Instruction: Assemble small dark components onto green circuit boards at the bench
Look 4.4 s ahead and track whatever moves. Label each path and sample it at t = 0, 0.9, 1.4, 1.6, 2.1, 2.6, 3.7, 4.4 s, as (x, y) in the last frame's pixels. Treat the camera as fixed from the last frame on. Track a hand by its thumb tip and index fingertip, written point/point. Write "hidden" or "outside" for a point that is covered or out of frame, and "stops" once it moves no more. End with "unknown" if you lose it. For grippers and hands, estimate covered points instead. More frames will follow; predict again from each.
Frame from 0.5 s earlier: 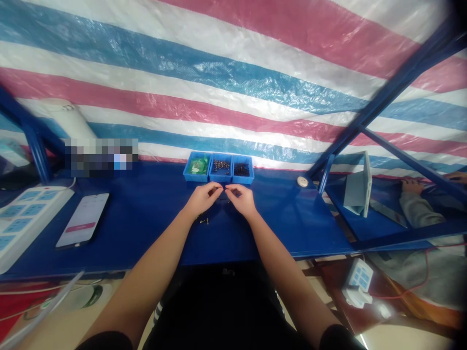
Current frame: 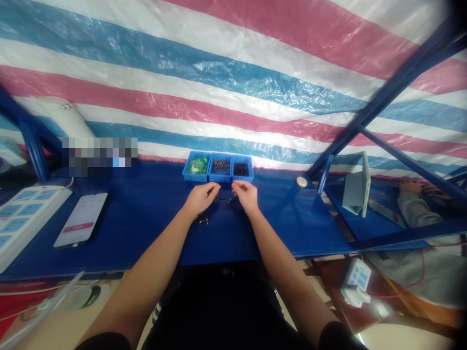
small dark component: (229, 201) (229, 199) (224, 189) stops
right hand: (233, 184)/(233, 182) (231, 200)/(228, 198) (225, 193)/(224, 188) stops

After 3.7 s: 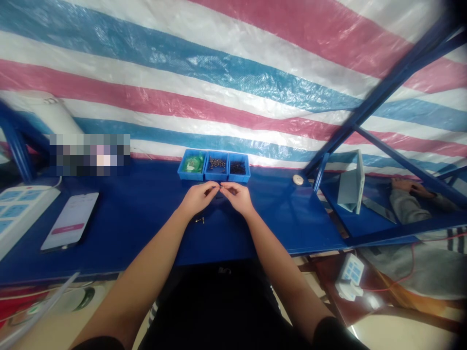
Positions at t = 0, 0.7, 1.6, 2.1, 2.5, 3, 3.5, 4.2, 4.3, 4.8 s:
right hand: (222, 190)/(221, 185) (222, 190)/(221, 185) (223, 189)/(222, 184) (222, 190)/(220, 184) (221, 192)/(220, 184) (223, 190)/(221, 185) (222, 190)/(221, 185) (224, 184)/(226, 171) (226, 187)/(224, 182) (223, 197)/(220, 197)

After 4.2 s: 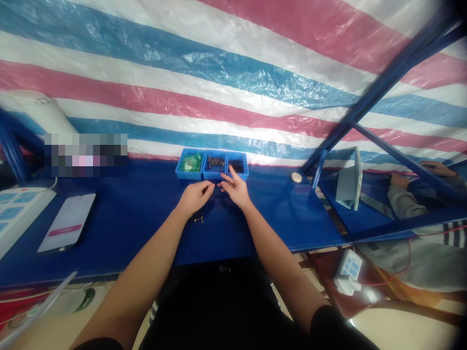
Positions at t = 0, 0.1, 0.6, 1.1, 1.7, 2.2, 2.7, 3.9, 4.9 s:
small dark component: hidden hidden (219, 195) (218, 195) (220, 190) (218, 185) stops
right hand: (222, 183)/(224, 170) (225, 186)/(222, 180) (221, 195)/(218, 196) (219, 197)/(217, 192) (222, 191)/(220, 192) (221, 189)/(219, 184) stops

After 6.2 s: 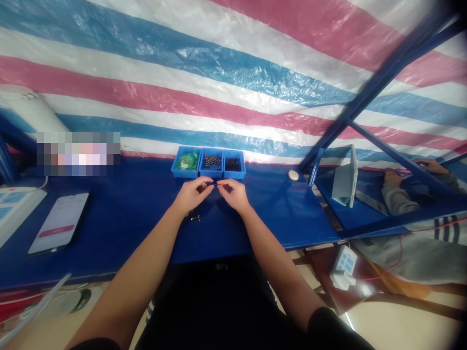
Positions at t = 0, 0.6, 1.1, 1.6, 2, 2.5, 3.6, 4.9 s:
small dark component: hidden hidden hidden hidden hidden (219, 201) (215, 186) (214, 185)
left hand: (213, 188)/(213, 183) (211, 185)/(211, 187) (212, 186)/(212, 187) (211, 185)/(210, 189) (210, 185)/(207, 191) (209, 184)/(207, 190) (212, 189)/(212, 189) (212, 189)/(212, 189)
right hand: (220, 187)/(217, 184) (216, 190)/(215, 185) (218, 187)/(216, 185) (227, 179)/(227, 176) (237, 171)/(237, 165) (220, 205)/(218, 199) (218, 189)/(218, 185) (219, 188)/(217, 184)

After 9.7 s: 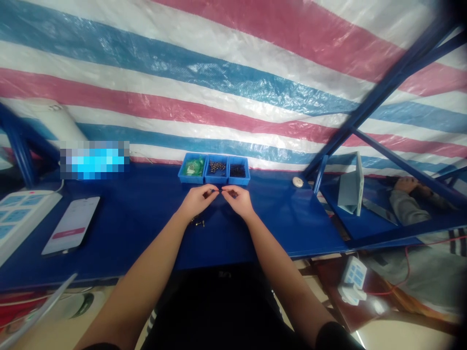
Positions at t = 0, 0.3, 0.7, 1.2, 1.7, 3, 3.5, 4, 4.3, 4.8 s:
right hand: (224, 192)/(222, 188) (224, 193)/(222, 188) (230, 185)/(230, 183) (229, 185)/(226, 182) (216, 197)/(214, 196) (221, 193)/(220, 188) stops

